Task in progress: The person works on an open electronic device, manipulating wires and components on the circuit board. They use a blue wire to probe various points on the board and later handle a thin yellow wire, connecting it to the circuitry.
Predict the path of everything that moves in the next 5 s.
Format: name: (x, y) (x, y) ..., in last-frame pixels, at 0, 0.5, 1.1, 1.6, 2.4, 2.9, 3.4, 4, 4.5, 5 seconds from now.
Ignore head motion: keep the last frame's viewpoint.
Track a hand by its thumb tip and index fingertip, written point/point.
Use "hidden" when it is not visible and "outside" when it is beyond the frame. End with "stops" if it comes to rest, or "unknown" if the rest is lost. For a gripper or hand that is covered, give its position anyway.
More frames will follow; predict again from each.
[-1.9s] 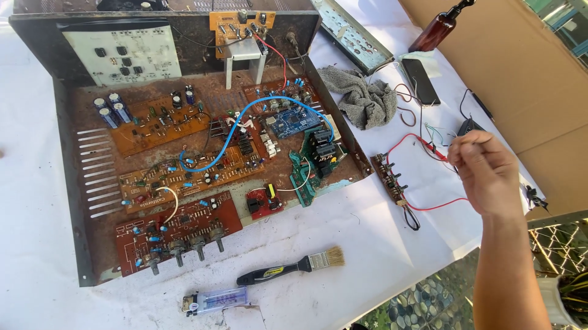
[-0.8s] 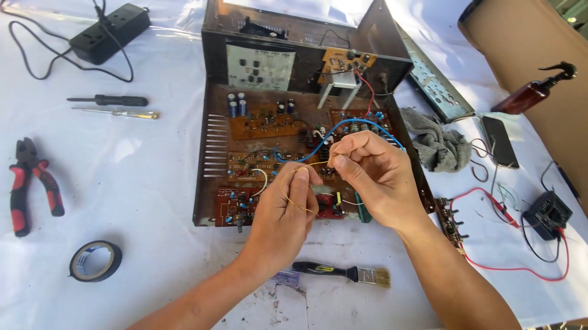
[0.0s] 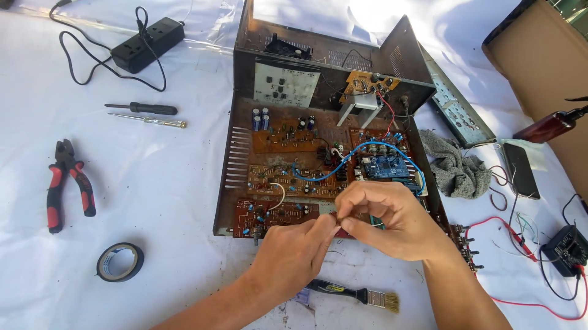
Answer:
thin yellow wire: (337, 225) (341, 218) (350, 226) (351, 227) (356, 237) (355, 240) (337, 232) (316, 225) (325, 220) (317, 217)
left hand: (333, 230)/(327, 232) (331, 226)/(325, 228) (360, 269)/(325, 252) (352, 272)/(325, 241) (360, 277)/(342, 264) (349, 297)/(330, 258) (327, 241)/(321, 243) (305, 225)/(307, 234) (302, 224)/(305, 242) (295, 224)/(300, 223)
right hand: (342, 222)/(340, 221) (350, 209)/(348, 208) (371, 194)/(366, 209) (366, 216)/(368, 221) (370, 196)/(364, 204) (385, 235)/(377, 252) (357, 235)/(359, 241) (350, 209)/(337, 181) (347, 219)/(345, 216) (344, 225)/(343, 227)

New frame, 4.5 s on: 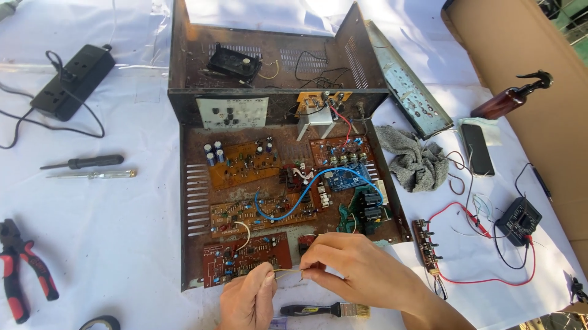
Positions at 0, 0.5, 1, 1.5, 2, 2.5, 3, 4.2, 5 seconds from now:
thin yellow wire: (287, 270) (280, 266) (278, 263) (277, 262) (276, 255) (275, 260) (265, 257) (299, 285) (304, 287)
left hand: (267, 274)/(274, 286) (262, 271)/(267, 265) (259, 268)/(265, 265) (257, 268)/(266, 275) (260, 265)/(268, 268) (249, 259)/(261, 264) (250, 257)/(260, 265) (300, 295)/(291, 298) (302, 298)/(288, 307)
right hand: (305, 274)/(303, 268) (301, 284)/(301, 283) (301, 275)/(304, 269) (302, 267)/(307, 265) (296, 297)/(304, 294) (296, 265)/(309, 268) (286, 300)/(294, 296) (303, 260)/(300, 266) (313, 270)/(311, 269)

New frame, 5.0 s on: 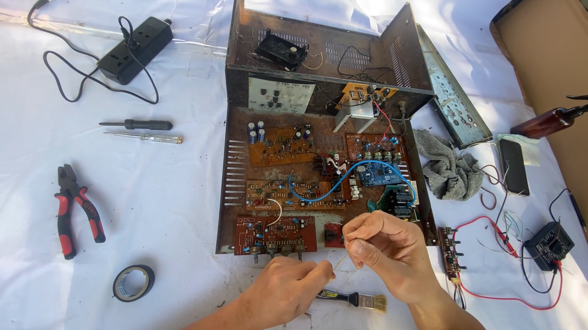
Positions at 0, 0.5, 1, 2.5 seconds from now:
thin yellow wire: (339, 261) (342, 273) (347, 285) hidden
left hand: (331, 275)/(317, 280) (322, 272)/(323, 283) (335, 313)/(324, 287) outside
right hand: (354, 243)/(352, 242) (351, 263)/(351, 267) (362, 270)/(370, 279) (454, 153)/(436, 146)

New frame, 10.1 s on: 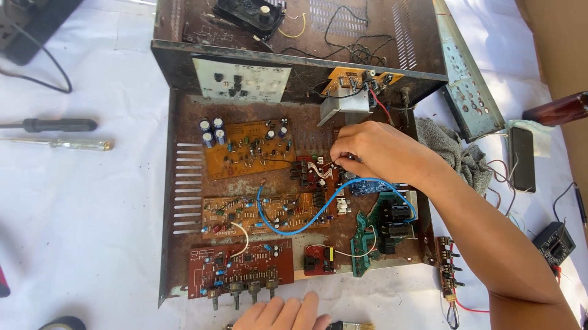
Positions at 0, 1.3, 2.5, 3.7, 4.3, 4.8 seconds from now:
thin yellow wire: (330, 165) (330, 170) (322, 176) (336, 169) stops
left hand: (333, 316)/(308, 303) (359, 218)/(305, 180) (361, 219)/(304, 184) (354, 217)/(305, 185) (352, 223)/(306, 185) (347, 222)/(306, 185)
right hand: (340, 160)/(341, 165) (339, 164)/(343, 171) (326, 178)/(331, 174) (352, 183)/(349, 175) (348, 177)/(346, 173) (350, 182)/(346, 175)

